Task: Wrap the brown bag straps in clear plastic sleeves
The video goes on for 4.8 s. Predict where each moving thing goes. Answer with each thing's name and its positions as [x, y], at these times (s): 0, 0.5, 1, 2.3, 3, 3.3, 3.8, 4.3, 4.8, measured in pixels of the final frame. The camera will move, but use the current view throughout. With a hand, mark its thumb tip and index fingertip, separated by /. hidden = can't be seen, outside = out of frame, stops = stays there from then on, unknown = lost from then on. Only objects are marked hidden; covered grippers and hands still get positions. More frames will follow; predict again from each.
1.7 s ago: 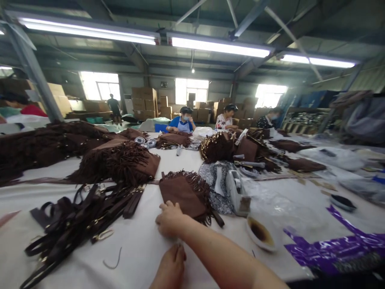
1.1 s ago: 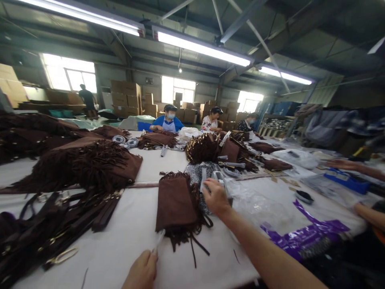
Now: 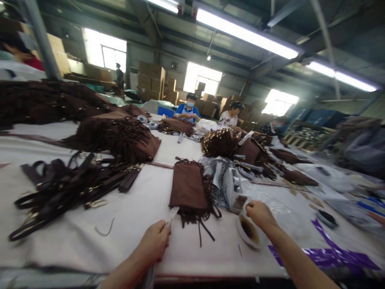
brown fringed bag: [189, 189] [184, 189] [183, 188] [185, 191] [185, 193] [185, 194] [182, 197] stops
long clear plastic sleeve with brown strap: [165, 229] [172, 227] [169, 231] [171, 229] [152, 281] [151, 281] [171, 286] [201, 270] [197, 277]
piece of clear tape: [245, 205] [172, 226] [168, 228] [171, 228] hidden hidden hidden hidden hidden
left hand: [171, 223]/[169, 236] [170, 233]/[169, 241] [164, 238]/[166, 240] [167, 231]/[168, 242] [172, 233]/[174, 239] [173, 229]/[176, 234] [177, 232]/[180, 243] [177, 234]/[178, 242] [173, 235]/[171, 243]
right hand: [249, 210]/[248, 215] [176, 225]/[178, 235] [172, 228]/[173, 231] [175, 229]/[176, 239] [174, 233]/[171, 238] [173, 229]/[172, 235] unknown

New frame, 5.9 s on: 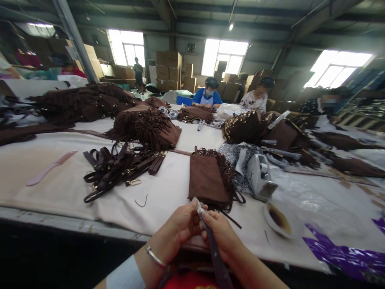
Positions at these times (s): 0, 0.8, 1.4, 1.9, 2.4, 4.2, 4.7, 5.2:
brown fringed bag: [209, 180] [215, 180] [194, 151] [188, 145] [184, 165] hidden hidden hidden
long clear plastic sleeve with brown strap: [214, 246] [220, 227] [235, 184] [244, 185] [236, 199] stops
left hand: [197, 199]/[204, 207] [201, 168]/[199, 175] [198, 154]/[196, 157] [198, 147]/[195, 152] [194, 188]/[194, 190] unknown
right hand: [202, 210]/[203, 220] [219, 214]/[215, 222] [238, 191]/[237, 181] [220, 171]/[215, 170] [206, 191]/[207, 196] [321, 204]/[314, 208] [286, 191]/[289, 190] [312, 200]/[313, 208]

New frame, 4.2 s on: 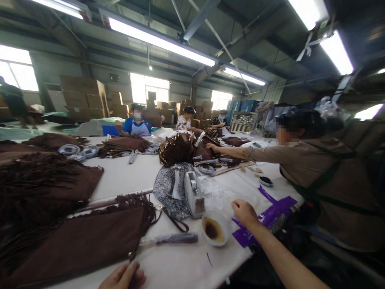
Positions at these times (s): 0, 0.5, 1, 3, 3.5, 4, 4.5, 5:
brown fringed bag: hidden hidden hidden hidden [84, 245] [81, 252] [77, 259] [80, 256]
small clear plastic sheet: hidden hidden [229, 208] hidden [138, 269] [138, 275] [137, 280] outside
right hand: [234, 201]/[232, 206] [217, 199]/[218, 196] [227, 203]/[230, 209] [234, 202]/[238, 208] [230, 201]/[227, 200] [210, 244]/[213, 241] [154, 275]/[142, 267] [151, 288]/outside

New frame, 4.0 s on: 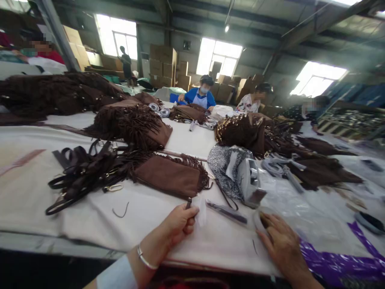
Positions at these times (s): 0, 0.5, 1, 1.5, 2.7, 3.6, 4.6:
small clear plastic sheet: [200, 212] [200, 215] [202, 226] [197, 227] [202, 226] [201, 227] [199, 217]
right hand: [260, 232]/[263, 232] [213, 220]/[206, 210] [208, 227]/[219, 238] [200, 231]/[207, 240] [205, 228]/[209, 237] [203, 229]/[205, 237] [197, 215]/[200, 226]

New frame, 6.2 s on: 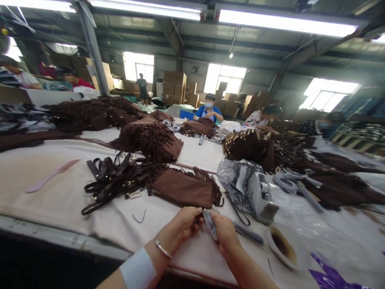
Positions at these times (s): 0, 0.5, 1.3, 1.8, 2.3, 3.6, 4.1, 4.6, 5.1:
brown fringed bag: [183, 188] [183, 188] [185, 188] [185, 191] [184, 193] [184, 197] [184, 196] [182, 193] [181, 193]
small clear plastic sheet: [210, 225] [208, 226] [205, 216] [202, 221] [197, 227] [201, 230] [202, 227] stops
left hand: [206, 210]/[204, 214] [209, 219]/[205, 221] [208, 213]/[206, 218] [203, 220]/[204, 228] [197, 229]/[199, 233] [203, 226]/[198, 237] [202, 227]/[199, 234] [207, 224]/[201, 232] [207, 223]/[202, 231]

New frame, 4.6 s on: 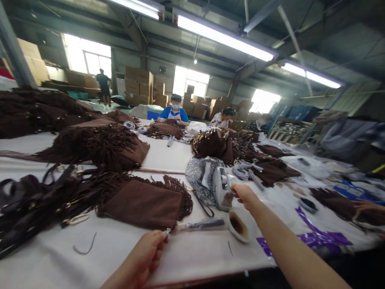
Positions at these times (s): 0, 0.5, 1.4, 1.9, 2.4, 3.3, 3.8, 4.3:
brown fringed bag: [143, 204] [140, 204] [144, 207] [145, 208] [146, 208] [147, 210] [145, 212] [141, 215]
small clear plastic sheet: [167, 234] [166, 233] [167, 237] [165, 240] [167, 241] [166, 248] [165, 245] [164, 242]
piece of clear tape: hidden [229, 193] [178, 233] [166, 237] hidden hidden hidden hidden
left hand: [170, 231]/[166, 241] [170, 230]/[166, 240] [168, 236]/[167, 248] [164, 241]/[167, 248] [163, 248]/[168, 247] [168, 246]/[165, 255] [167, 251]/[172, 263] [169, 243]/[169, 259]
right hand: [232, 183]/[231, 189] [232, 188]/[232, 193] [185, 237]/[189, 249] [168, 235]/[172, 245] [166, 235]/[173, 243] [171, 247]/[173, 246] [167, 246]/[167, 254] [162, 238]/[157, 248]

